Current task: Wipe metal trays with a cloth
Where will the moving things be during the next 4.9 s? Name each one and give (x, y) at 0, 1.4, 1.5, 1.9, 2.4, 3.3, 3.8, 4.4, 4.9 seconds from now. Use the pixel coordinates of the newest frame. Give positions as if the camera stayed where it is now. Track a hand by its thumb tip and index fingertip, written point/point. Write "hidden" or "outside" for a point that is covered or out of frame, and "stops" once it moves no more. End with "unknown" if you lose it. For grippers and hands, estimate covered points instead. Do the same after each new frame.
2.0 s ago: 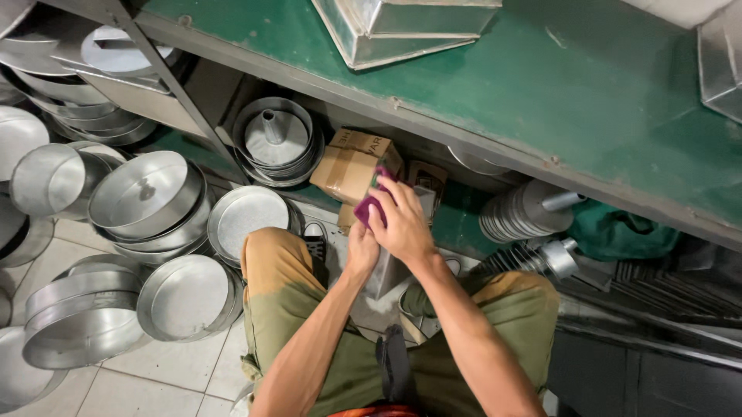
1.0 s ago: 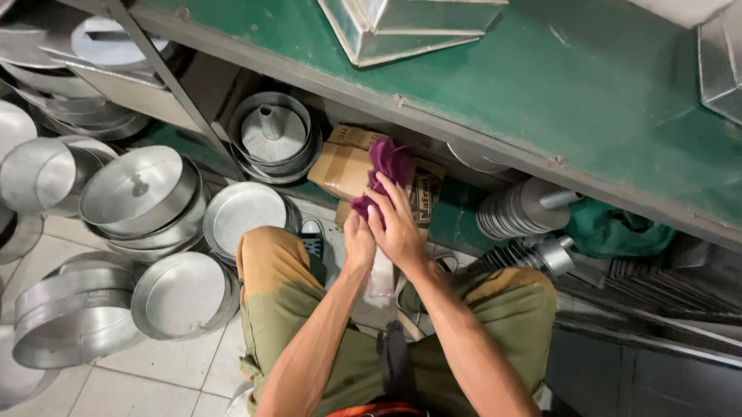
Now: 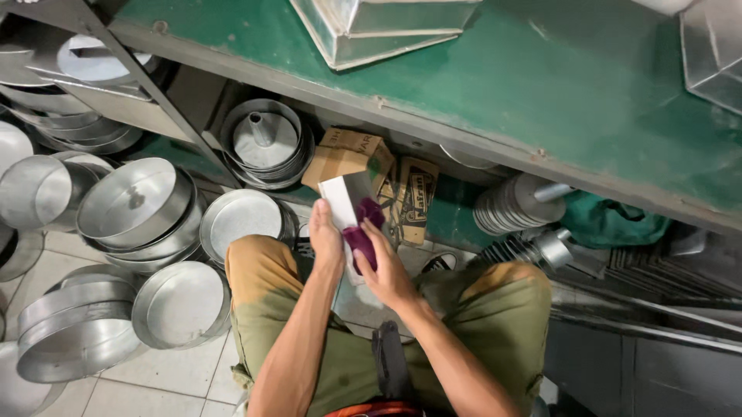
square metal tray: (352, 214) (364, 227) (363, 218) (376, 231) (374, 212) (367, 207) (369, 199) (370, 200) (359, 209)
purple cloth: (363, 235) (369, 217) (371, 228) (415, 233) (359, 212) (371, 213) (410, 217) (386, 212) (448, 217)
left hand: (323, 201)/(336, 202) (354, 221)/(366, 220) (348, 214)/(359, 215) (347, 215)/(358, 216) (336, 219)/(345, 213) (329, 213)/(338, 210) (328, 218)/(336, 210) (326, 218)/(334, 212) (306, 222)/(306, 212)
right hand: (355, 250)/(359, 222) (383, 253)/(358, 223) (384, 264)/(363, 234) (425, 235)/(424, 216) (354, 236)/(346, 214) (358, 246)/(349, 222) (396, 243)/(393, 223) (367, 236)/(357, 217) (477, 219)/(477, 204)

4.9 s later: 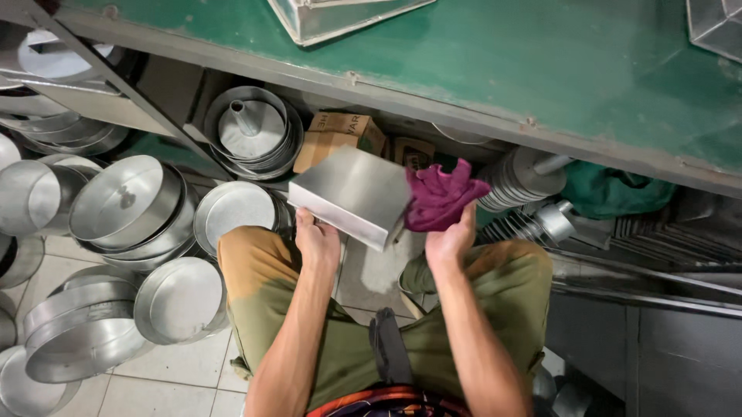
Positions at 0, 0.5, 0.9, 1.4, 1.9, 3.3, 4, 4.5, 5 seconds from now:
square metal tray: (352, 195) (349, 171) (354, 190) (376, 198) (374, 188) (393, 179) (382, 187) (366, 210) (350, 186)
purple cloth: (441, 197) (386, 215) (399, 190) (425, 190) (404, 220) (434, 217) (393, 209) (360, 156) (360, 207)
left hand: (299, 211)/(298, 201) (311, 214)/(314, 203) (310, 223)/(318, 215) (324, 229)/(334, 226) (325, 216)/(333, 212) (362, 201)/(366, 204) (336, 202)/(352, 208) (344, 210)/(364, 224) (332, 192)/(364, 210)
right hand: (470, 198)/(470, 182) (386, 216)/(392, 187) (396, 190)/(411, 159) (430, 181)/(448, 155) (412, 206)/(429, 185) (450, 176)/(440, 187) (380, 224)/(384, 199) (358, 174)/(355, 146) (354, 244)/(349, 221)

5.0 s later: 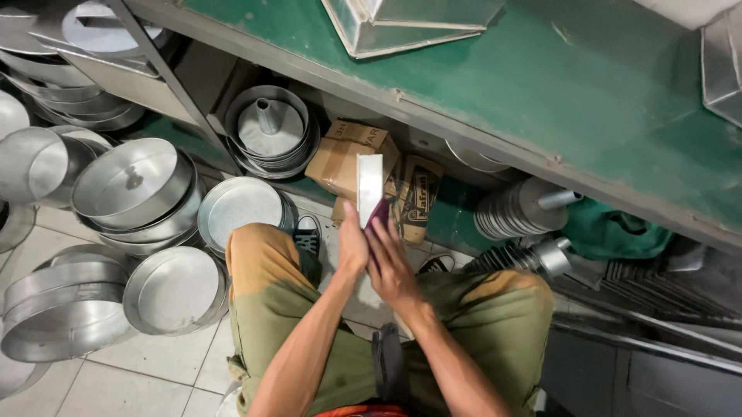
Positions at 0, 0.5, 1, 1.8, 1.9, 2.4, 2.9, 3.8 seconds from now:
square metal tray: (371, 197) (381, 209) (350, 200) (386, 200) (381, 200) (375, 194) (403, 219) (403, 227)
purple cloth: (378, 219) (426, 185) (378, 228) (420, 211) (444, 194) (412, 222) (425, 204) (468, 224)
left hand: (355, 200)/(380, 223) (376, 225)/(384, 235) (325, 198)/(336, 207) (336, 225)/(366, 223) (337, 224)/(364, 221) (331, 215)/(353, 211) (360, 214)/(383, 240) (327, 192)/(354, 195)
right hand: (367, 255)/(366, 231) (394, 207)/(397, 182) (376, 259)/(370, 241) (393, 234)/(390, 222) (433, 214)/(428, 201) (405, 234)/(424, 215) (392, 208)/(400, 186) (478, 208)/(458, 214)

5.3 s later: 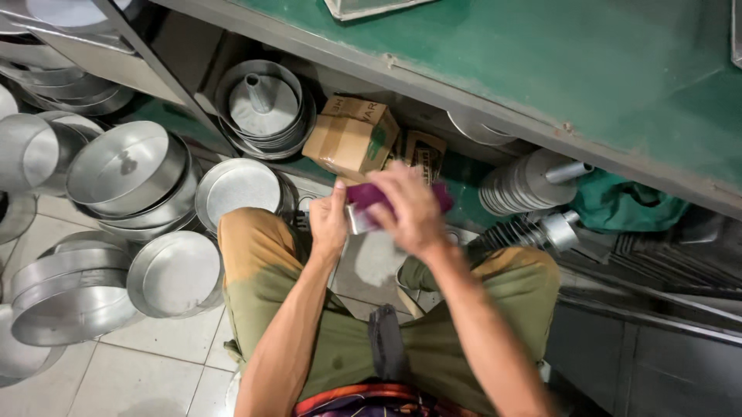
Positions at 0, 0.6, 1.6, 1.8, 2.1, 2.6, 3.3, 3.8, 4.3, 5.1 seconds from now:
square metal tray: (377, 218) (373, 220) (393, 210) (393, 207) (405, 220) (414, 211) (399, 210) (382, 192) (386, 194) (374, 192)
purple cloth: (394, 199) (390, 201) (441, 198) (457, 218) (454, 209) (410, 214) (405, 207) (498, 207) (479, 187) (430, 204)
left hand: (341, 183)/(342, 222) (331, 190)/(356, 224) (315, 180)/(324, 208) (322, 179)/(330, 192) (372, 199)/(374, 203) (354, 191)/(360, 224) (344, 184)/(353, 209) (318, 178)/(325, 194) (321, 182)/(322, 202) (304, 176)/(328, 183)
right hand: (372, 206)/(372, 176) (384, 204)/(379, 183) (462, 192)/(451, 192) (469, 194)/(454, 203) (430, 206)/(441, 206) (366, 213)/(375, 206) (359, 204)/(367, 201) (473, 186)/(487, 178) (436, 189)/(465, 167) (435, 179)/(444, 169)

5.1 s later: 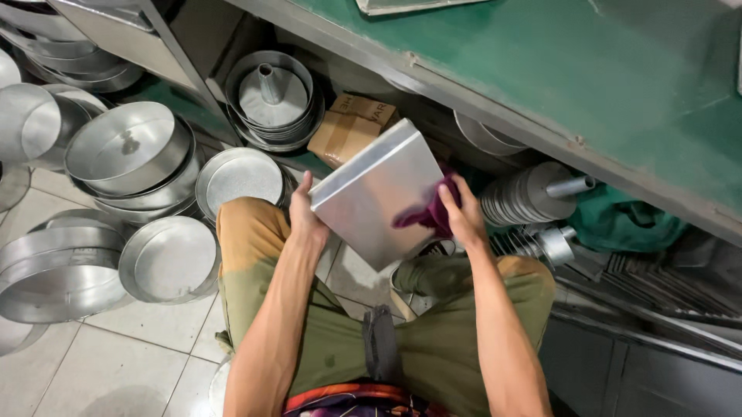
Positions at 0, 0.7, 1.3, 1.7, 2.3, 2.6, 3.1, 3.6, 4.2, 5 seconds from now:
square metal tray: (379, 195) (386, 193) (383, 198) (390, 204) (405, 211) (391, 200) (366, 187) (372, 186) (397, 205) (399, 208)
purple cloth: (434, 211) (442, 222) (452, 184) (397, 201) (377, 201) (429, 189) (409, 170) (382, 185) (383, 184) (419, 182)
left hand: (310, 173)/(334, 182) (327, 180)/(344, 189) (330, 184)/(349, 196) (336, 179)/(356, 194) (343, 179)/(367, 203) (340, 175)/(365, 192) (315, 173)/(339, 181) (313, 180)/(339, 182) (332, 189)/(358, 198) (352, 191)/(362, 225)
right hand: (441, 186)/(450, 177) (478, 193)/(478, 195) (511, 162)/(500, 149) (421, 178)/(436, 152) (367, 205)/(377, 170) (428, 186)/(427, 147) (404, 170)/(407, 142) (370, 195)/(371, 169) (368, 181)/(366, 158) (422, 182)/(421, 161)

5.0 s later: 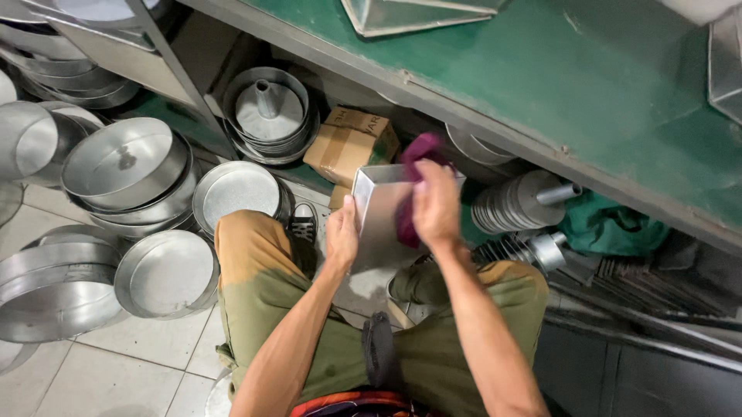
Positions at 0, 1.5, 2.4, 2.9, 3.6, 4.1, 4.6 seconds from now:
square metal tray: (397, 214) (406, 217) (402, 232) (410, 221) (388, 212) (396, 223) (400, 228)
purple cloth: (415, 188) (481, 230) (455, 220) (364, 219) (387, 206) (455, 235) (420, 214)
left hand: (350, 198)/(361, 232) (332, 192)/(349, 224) (358, 197)/(363, 225) (348, 206)/(360, 224) (341, 195)/(349, 210) (330, 191)/(340, 210) (363, 201)/(360, 230)
right hand: (418, 188)/(416, 168) (498, 203)/(479, 203) (477, 210)/(466, 208) (355, 247)/(358, 235) (396, 211)/(398, 202) (469, 205)/(457, 220) (438, 214)/(440, 206)

